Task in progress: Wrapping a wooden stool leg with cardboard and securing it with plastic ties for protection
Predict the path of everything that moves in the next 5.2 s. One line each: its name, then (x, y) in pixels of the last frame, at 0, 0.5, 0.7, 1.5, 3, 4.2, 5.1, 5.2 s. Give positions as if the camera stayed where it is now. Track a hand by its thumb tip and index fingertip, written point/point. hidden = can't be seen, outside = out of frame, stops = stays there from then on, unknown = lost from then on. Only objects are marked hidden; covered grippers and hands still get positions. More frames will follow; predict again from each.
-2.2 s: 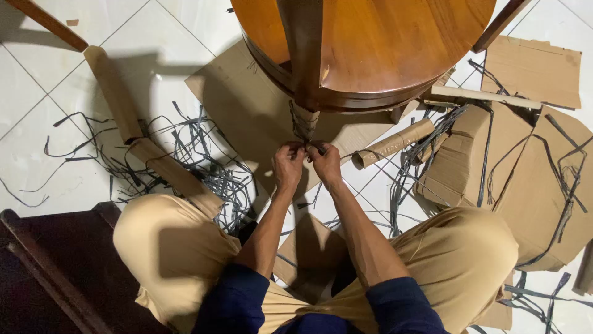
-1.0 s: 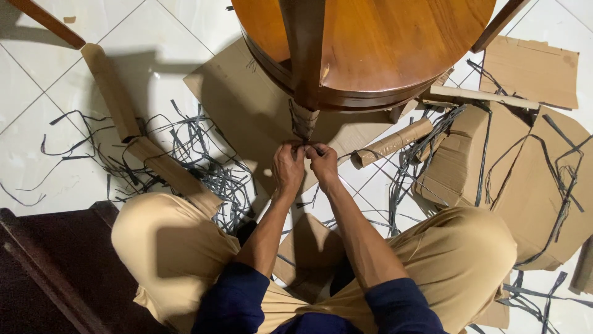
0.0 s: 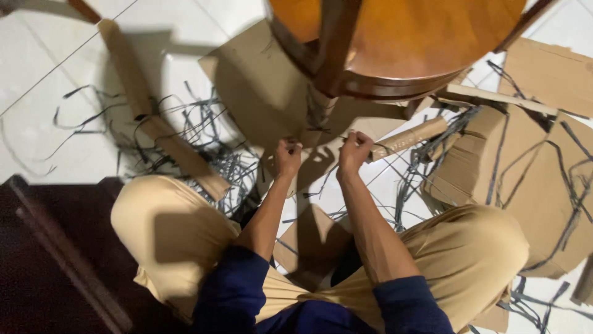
black plastic tie: hidden hidden hidden hidden (260, 150) (305, 152) (327, 164) (331, 160)
left hand: (299, 143)/(295, 143) (269, 157)/(258, 152) (265, 158)/(247, 150) (259, 160)/(247, 156) (268, 145)/(260, 144) (305, 144)/(304, 150) (324, 165)/(320, 169) (328, 164)/(324, 166)
right hand: (353, 132)/(360, 133) (335, 135)/(339, 123) (326, 161)/(323, 152) (306, 186)/(303, 178) (304, 186)/(303, 176) (309, 170)/(308, 168) (347, 150)/(337, 146) (348, 151)/(338, 148)

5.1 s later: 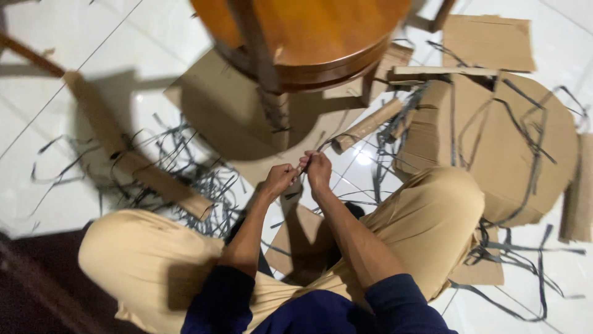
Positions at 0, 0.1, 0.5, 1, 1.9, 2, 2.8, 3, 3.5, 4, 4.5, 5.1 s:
black plastic tie: (300, 172) (305, 168) (319, 151) (322, 148) (352, 145) (361, 147) (444, 189) (438, 191) (425, 193) (434, 192) stops
left hand: (298, 173)/(295, 178) (303, 172)/(300, 174) (323, 148)/(328, 151) (324, 146)/(328, 149) (333, 128)/(334, 129) (338, 119)/(340, 123) (437, 154)/(444, 155) (434, 158)/(439, 160) (432, 154)/(433, 157) (418, 149)/(421, 151) stops
right hand: (316, 154)/(306, 153) (317, 156)/(308, 155) (325, 153)/(315, 151) (318, 152)/(307, 154) (370, 168)/(357, 176) (383, 174)/(369, 182) (459, 233)/(442, 232) (448, 231)/(430, 231) (427, 229)/(412, 232) (448, 233)/(432, 233) stops

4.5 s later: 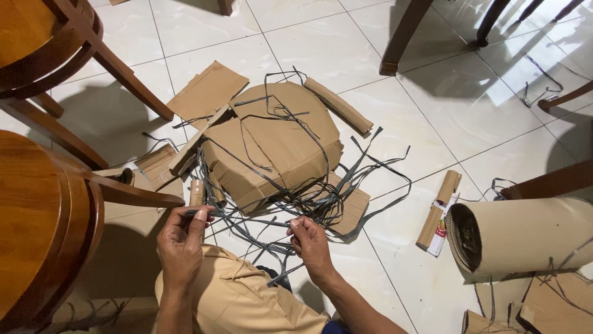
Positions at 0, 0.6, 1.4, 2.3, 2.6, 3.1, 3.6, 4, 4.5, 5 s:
black plastic tie: (251, 220) (250, 219) (250, 220) (247, 221) (248, 221) (248, 220) (248, 220) (248, 219) (245, 221) (236, 223)
right hand: (294, 222)/(289, 235) (293, 223)/(288, 235) (292, 224)/(287, 237) (291, 224)/(287, 237) (291, 224)/(287, 237) (291, 226)/(286, 237) (291, 224)/(287, 237) (291, 224)/(286, 236) (287, 227)/(283, 240) (264, 233)/(260, 238)

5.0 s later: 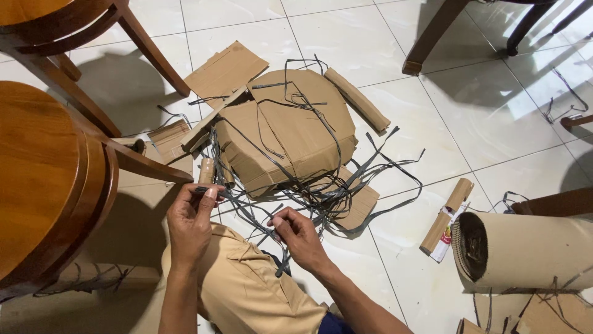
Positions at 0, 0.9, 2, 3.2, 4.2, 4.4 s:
black plastic tie: (248, 206) (193, 241) (163, 277) (174, 281) (168, 276) (171, 274)
left hand: (214, 190)/(217, 192) (158, 261)/(140, 277) (168, 295)/(171, 312) (156, 295)/(159, 299) (159, 292)/(157, 290) (159, 291)/(156, 290)
right hand: (275, 219)/(269, 223) (198, 240)/(195, 242) (153, 280)/(139, 271) (192, 278)/(186, 274) (187, 260)/(174, 258) (190, 261)/(180, 260)

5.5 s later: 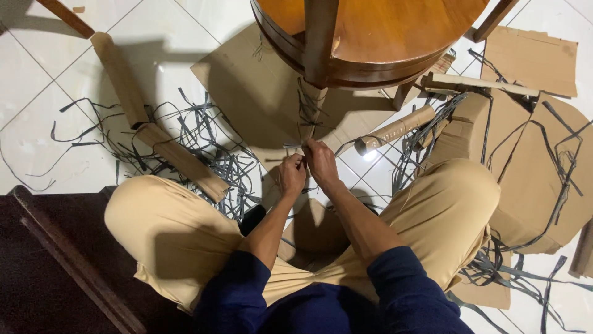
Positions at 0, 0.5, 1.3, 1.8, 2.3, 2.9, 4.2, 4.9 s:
black plastic tie: (302, 151) (305, 149) (305, 145) (306, 146) (305, 143) (308, 137) (313, 137) (311, 142)
left hand: (299, 162)/(303, 162) (297, 148)/(303, 147) (301, 146)/(306, 141) (306, 141)/(304, 139) (295, 137)/(293, 139) (279, 139)/(276, 138) (305, 142)/(298, 149) (307, 144)/(309, 146)
right hand: (304, 150)/(305, 150) (307, 155)/(302, 154) (309, 151)/(303, 145) (309, 155)/(305, 150) (315, 139)/(313, 137) (343, 138)/(336, 139) (319, 142)/(319, 136) (312, 144)/(310, 148)

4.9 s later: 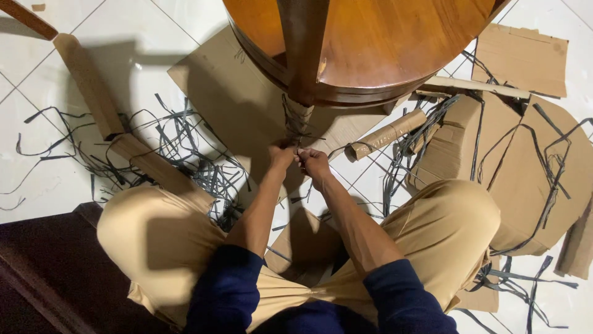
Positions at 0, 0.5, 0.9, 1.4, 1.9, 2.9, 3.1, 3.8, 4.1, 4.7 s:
left hand: (294, 150)/(296, 151) (297, 144)/(294, 151) (301, 139)/(295, 143) (298, 141)/(294, 141) (298, 145)/(299, 146) (297, 143)/(296, 145) (295, 147)/(296, 150) (297, 147)/(296, 150) (298, 146)/(296, 150) (290, 147)/(293, 150)
right hand: (299, 150)/(297, 155) (309, 149)/(323, 137) (304, 146)/(306, 153) (306, 144)/(306, 147) (312, 144)/(313, 144) (298, 151)/(300, 152) (303, 146)/(306, 148) (299, 144)/(300, 149) stops

